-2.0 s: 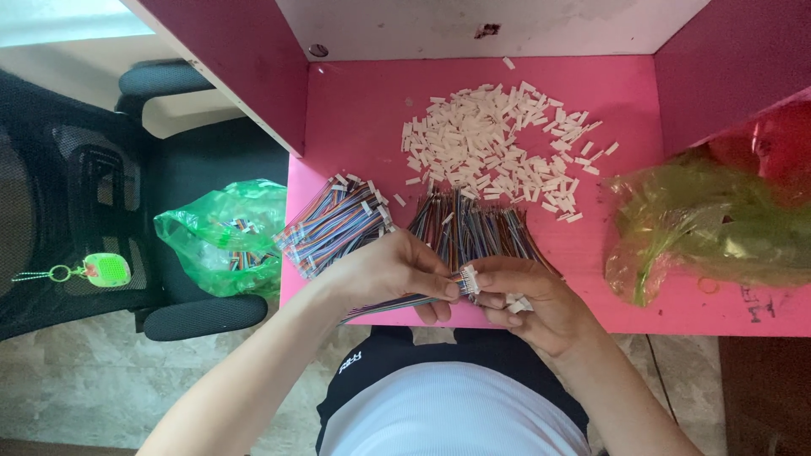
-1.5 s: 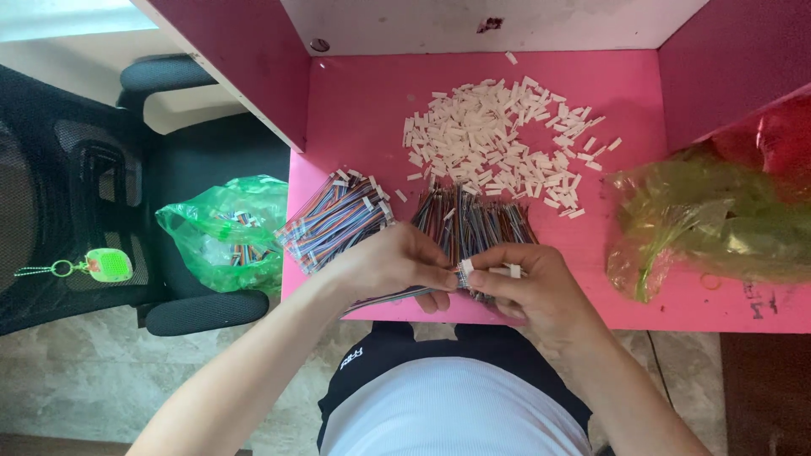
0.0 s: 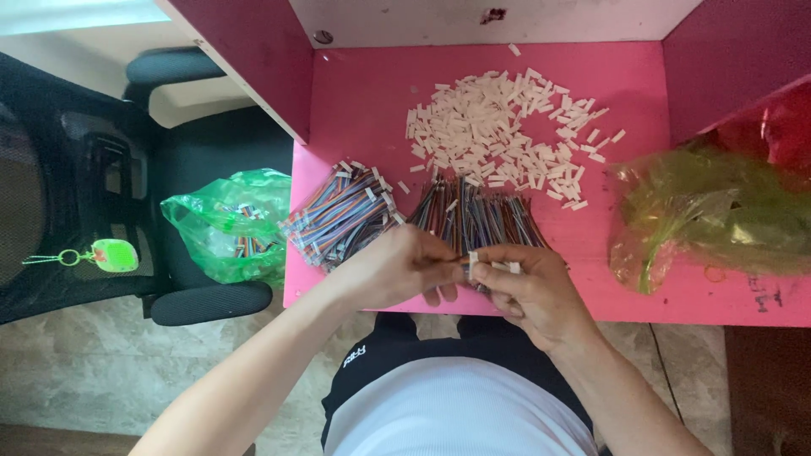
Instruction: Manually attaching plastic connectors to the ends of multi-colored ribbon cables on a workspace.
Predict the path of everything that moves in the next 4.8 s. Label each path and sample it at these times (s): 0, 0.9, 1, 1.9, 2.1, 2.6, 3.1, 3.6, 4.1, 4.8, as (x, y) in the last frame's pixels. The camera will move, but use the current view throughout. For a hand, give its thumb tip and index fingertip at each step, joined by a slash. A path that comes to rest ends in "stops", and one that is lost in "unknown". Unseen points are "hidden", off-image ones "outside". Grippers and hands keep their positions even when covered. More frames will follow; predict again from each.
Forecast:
multi-colored ribbon cable: (431, 271) (368, 256) hidden hidden hidden hidden hidden hidden hidden hidden
multi-colored ribbon cable: hidden hidden hidden (457, 242) (469, 247) (466, 254) (437, 233) (448, 267) (453, 290) (451, 295)
handful of white plastic connectors: (511, 267) (555, 274) (544, 281) (500, 290) (523, 309) (520, 319) (504, 303) (520, 294) (541, 282) (535, 283)
left hand: (453, 273)/(449, 285) (403, 227)/(390, 211) (433, 257)/(408, 249) (448, 257)/(451, 257) (433, 228)/(453, 245) (434, 226)/(482, 259) (449, 251)/(464, 251) (448, 208)/(462, 210) (488, 259)/(491, 263) (489, 261)/(491, 269)
right hand: (477, 267)/(471, 260) (542, 232)/(523, 235) (529, 244)/(511, 242) (476, 264)/(472, 271) (495, 275)/(487, 284) (491, 280)/(494, 296) (469, 285)/(469, 300) (483, 296)/(476, 293) (516, 228)/(490, 249) (509, 232)/(502, 265)

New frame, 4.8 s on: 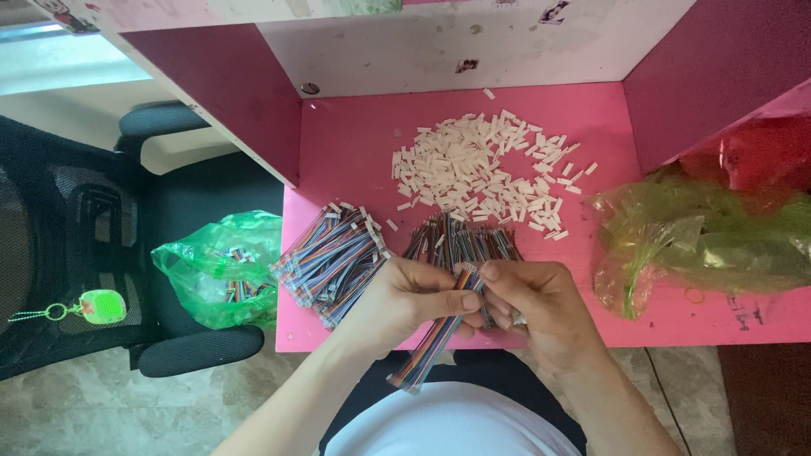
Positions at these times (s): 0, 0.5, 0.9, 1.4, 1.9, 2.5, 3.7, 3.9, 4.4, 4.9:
multi-colored ribbon cable: (438, 332) (429, 323) (414, 316) (419, 335) (406, 330) (387, 332) (392, 319) (391, 317) (399, 308) (417, 287)
handful of white plastic connectors: (518, 317) (509, 305) (502, 296) (492, 315) (492, 325) (496, 330) (503, 301) (496, 300) (489, 298) (507, 296)
left hand: (472, 297)/(475, 305) (466, 278)/(478, 287) (448, 279)/(458, 282) (461, 310)/(472, 314) (450, 301)/(461, 305) (444, 306)/(453, 308) (442, 311)/(436, 320) (442, 311)/(434, 321) (440, 307)/(436, 320) (443, 295)/(433, 295)
right hand: (491, 268)/(486, 300) (486, 258)/(467, 261) (506, 270)/(463, 251) (476, 282)/(461, 284) (476, 287)/(452, 286) (466, 298)/(450, 301) (466, 302)/(458, 300) (459, 305)/(453, 300) (454, 303)/(448, 294) (458, 288)/(453, 284)

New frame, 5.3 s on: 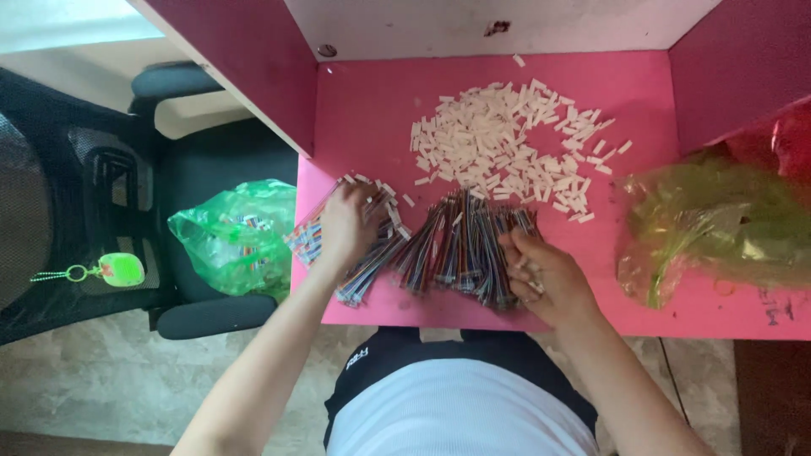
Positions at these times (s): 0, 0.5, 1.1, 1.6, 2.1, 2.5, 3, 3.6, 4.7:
multi-colored ribbon cable: hidden hidden (442, 247) (447, 243) (431, 251) (436, 314) (434, 318) (426, 319) (413, 312)
handful of white plastic connectors: (531, 276) (503, 300) (483, 311) (500, 318) (518, 309) (535, 301) (525, 301) (513, 301) (539, 316)
left hand: (380, 208)/(373, 188) (400, 268)/(389, 259) (400, 266)/(387, 265) (433, 271)/(447, 268) (422, 216)/(437, 211) (482, 275)/(487, 279) (480, 276)/(487, 283) (471, 286)/(479, 295) (471, 302)/(466, 315)
right hand: (518, 237)/(504, 245) (481, 261)/(465, 275) (458, 279)/(445, 291) (472, 277)/(449, 274) (450, 313)/(468, 338) (513, 243)/(505, 275) (492, 253)/(475, 264) (509, 272)/(468, 252) (506, 288)/(487, 280)

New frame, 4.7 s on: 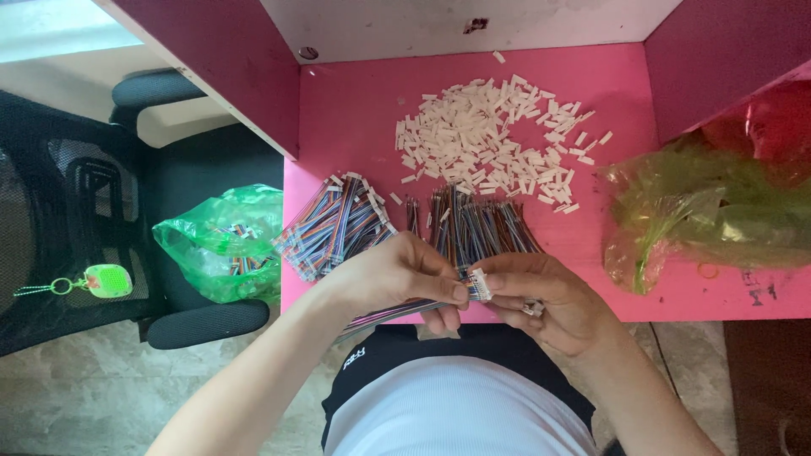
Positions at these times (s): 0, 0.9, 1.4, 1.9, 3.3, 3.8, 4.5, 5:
multi-colored ribbon cable: (408, 308) (406, 304) (400, 305) (408, 302) (424, 292) (430, 273) (424, 282) (379, 274)
handful of white plastic connectors: (532, 307) (535, 305) (525, 279) (520, 268) (502, 277) (507, 270) (515, 286) (521, 296)
left hand: (464, 296)/(460, 308) (462, 291)/(462, 302) (460, 292)/(455, 302) (461, 287)/(456, 296) (448, 284)/(443, 299) (458, 286)/(447, 295) (449, 280)/(442, 290) (386, 225)/(386, 226)
right hand: (499, 281)/(480, 273) (497, 283)/(481, 274) (490, 283)/(475, 269) (479, 274)/(472, 264) (468, 285)/(462, 275) (482, 274)/(474, 261) (474, 277)/(462, 275) (480, 264)/(471, 262)

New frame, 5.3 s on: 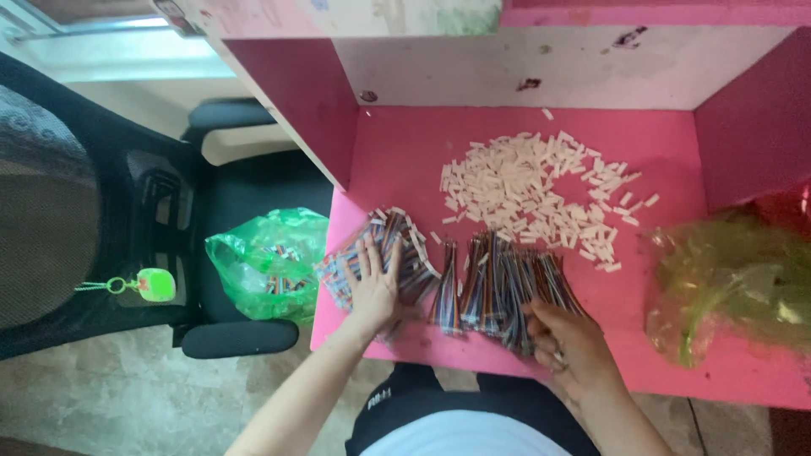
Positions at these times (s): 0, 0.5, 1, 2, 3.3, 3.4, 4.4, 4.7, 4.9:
bundle of ribbon cables with white connectors: (378, 263) (369, 243) (338, 256) (272, 238) (276, 282) (275, 286) (280, 260) stops
green plastic bag: (270, 266) (270, 266) (270, 266) (270, 266) (280, 287) (283, 287) (268, 262) stops
handful of white plastic connectors: (558, 360) (559, 360) (534, 358) hidden hidden hidden hidden hidden hidden
left hand: (421, 317)/(393, 238) (366, 252)/(361, 215) (365, 262)/(354, 238) (290, 231)/(296, 230) (289, 320)/(279, 275) (284, 310)/(262, 281) (412, 279)/(407, 271) (446, 271)/(436, 252) (450, 277)/(445, 265)
right hand: (540, 306)/(528, 316) (545, 319)/(532, 325) (524, 312)/(507, 327) (405, 337)/(401, 342) (325, 235)/(317, 196) (329, 244)/(318, 218) (560, 280)/(558, 287) (572, 252)/(575, 255) (616, 203)/(615, 205)

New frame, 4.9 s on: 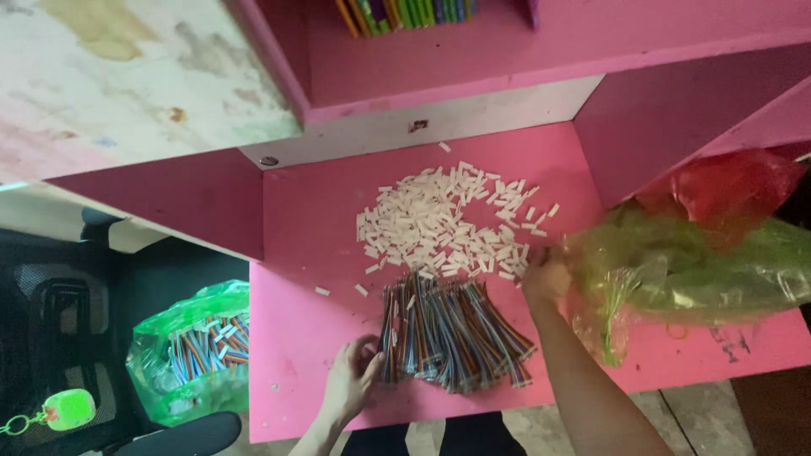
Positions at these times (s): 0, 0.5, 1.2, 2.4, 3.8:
multi-colored ribbon cable: hidden hidden hidden (390, 367) outside
pile of white plastic connectors: (446, 223) (448, 243) (431, 254) (433, 282) (433, 282)
left hand: (381, 356)/(375, 340) (387, 385)/(376, 362) (384, 386)/(377, 371) (385, 403)/(377, 364) (427, 439)/(427, 446)
right hand: (540, 246)/(541, 245) (534, 215)/(549, 202) (464, 224)/(464, 215) (454, 358)/(446, 358) (448, 392)/(450, 411)

